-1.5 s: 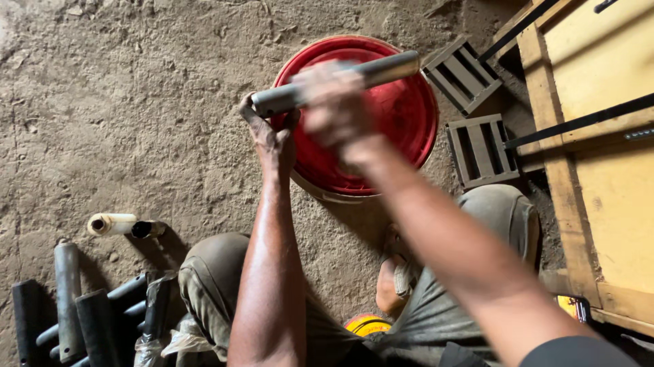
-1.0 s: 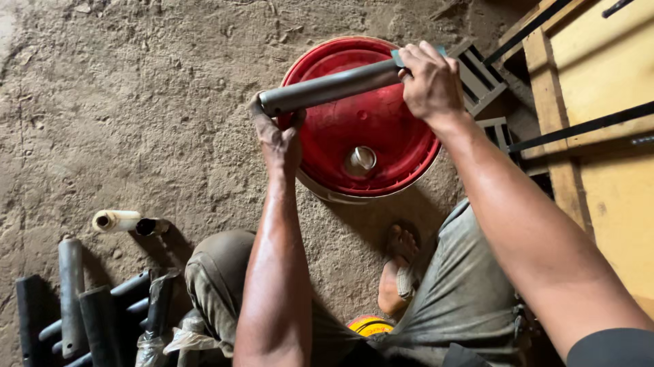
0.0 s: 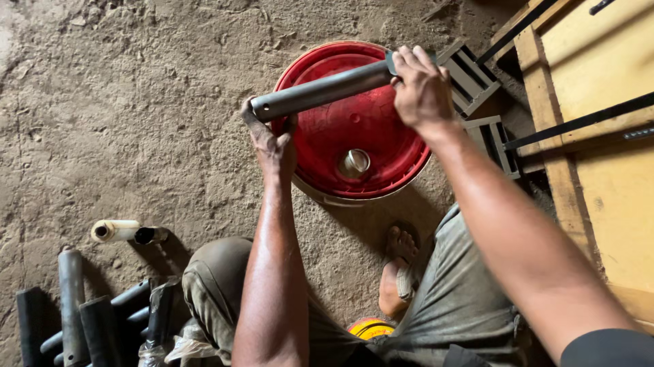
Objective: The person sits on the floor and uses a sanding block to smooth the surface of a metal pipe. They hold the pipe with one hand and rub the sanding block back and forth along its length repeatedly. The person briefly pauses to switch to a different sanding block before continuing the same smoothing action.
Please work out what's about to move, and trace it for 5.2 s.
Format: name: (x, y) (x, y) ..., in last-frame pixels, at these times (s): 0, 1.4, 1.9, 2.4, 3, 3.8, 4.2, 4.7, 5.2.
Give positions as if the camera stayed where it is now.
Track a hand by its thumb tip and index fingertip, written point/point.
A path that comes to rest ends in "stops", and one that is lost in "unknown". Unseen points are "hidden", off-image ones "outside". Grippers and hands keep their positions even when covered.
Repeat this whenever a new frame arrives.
gray metal pipe: (335, 87) (329, 82) (317, 86) (297, 94) (331, 93) stops
blue-backed sandpaper sheet: (401, 61) (298, 97) (367, 91) (433, 85) (465, 82) (456, 69) (452, 63) (402, 52) (375, 57)
left hand: (289, 112)/(252, 95) (283, 114)/(256, 102) (261, 107)/(238, 101) (203, 130)/(177, 119) (224, 151)/(209, 130) (276, 144)/(266, 130) (294, 143)/(284, 137) (322, 154)/(307, 156) (325, 153)/(309, 154)
right hand: (408, 52)/(398, 59) (287, 98)/(287, 97) (471, 61)/(464, 50) (447, 61)/(443, 63) (492, 73)/(490, 76) (457, 101)/(461, 100) (477, 66)/(473, 73) (433, 62)/(428, 56) (421, 47)/(421, 52)

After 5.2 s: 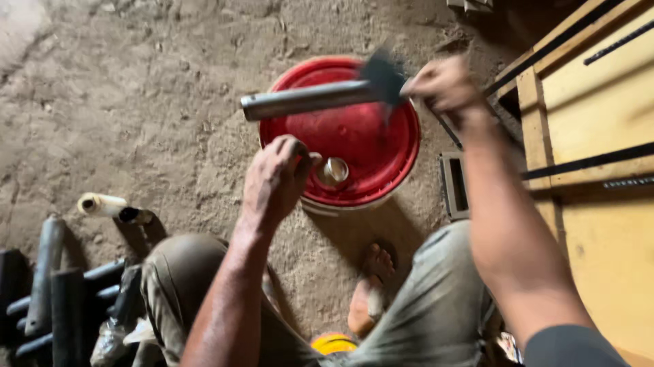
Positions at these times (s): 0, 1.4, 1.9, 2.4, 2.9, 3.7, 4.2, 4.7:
blue-backed sandpaper sheet: (382, 79) (394, 41) (347, 116) (399, 86) (388, 95) (405, 104) (503, 128) (505, 130)
left hand: (319, 158)/(304, 157) (335, 111)/(325, 92) (331, 112)/(334, 103) (318, 85)/(305, 66) (322, 103)/(311, 86) (304, 83)/(296, 88) (253, 16)/outside (296, 177)/(295, 177)
right hand: (426, 75)/(426, 79) (400, 69)/(402, 79) (372, 112)/(371, 116) (420, 89)/(424, 87) (405, 93)/(410, 97) (432, 99)/(431, 104) (516, 129)/(526, 139) (642, 65)/(622, 78)

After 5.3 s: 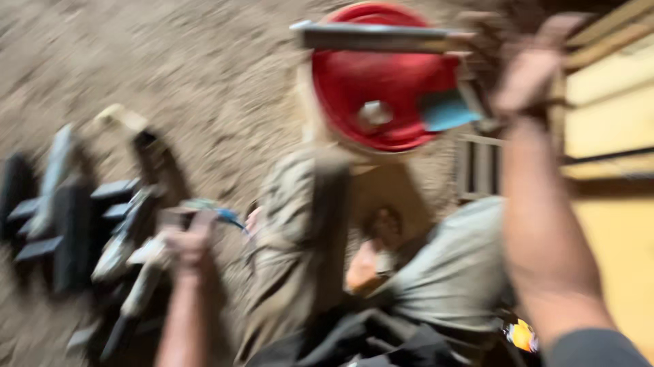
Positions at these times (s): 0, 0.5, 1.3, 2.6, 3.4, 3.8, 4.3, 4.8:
gray metal pipe: (380, 39) (380, 39) (380, 39) (380, 39) (393, 143) (360, 148) (336, 125) (304, 117)
crumpled green rag: (196, 210) (363, 78) hidden hidden (468, 140) (300, 142) (404, 102) (346, 98)
small blue cloth scrap: (229, 217) (185, 206) stops
left hand: (231, 217)/(221, 207) (335, 50)/(307, 20) (268, 144)/(267, 137) (330, 159)/(322, 154) (320, 151)/(310, 138) (302, 159)/(305, 148) (275, 135)/(274, 135) (253, 137)/(255, 146)
right hand: outside (363, 52)/(289, 44) (222, 143)/(217, 111) (206, 161)/(194, 145) (474, 142)/(462, 132) (304, 152)/(296, 149) (379, 108)/(369, 107) (343, 102)/(328, 102)

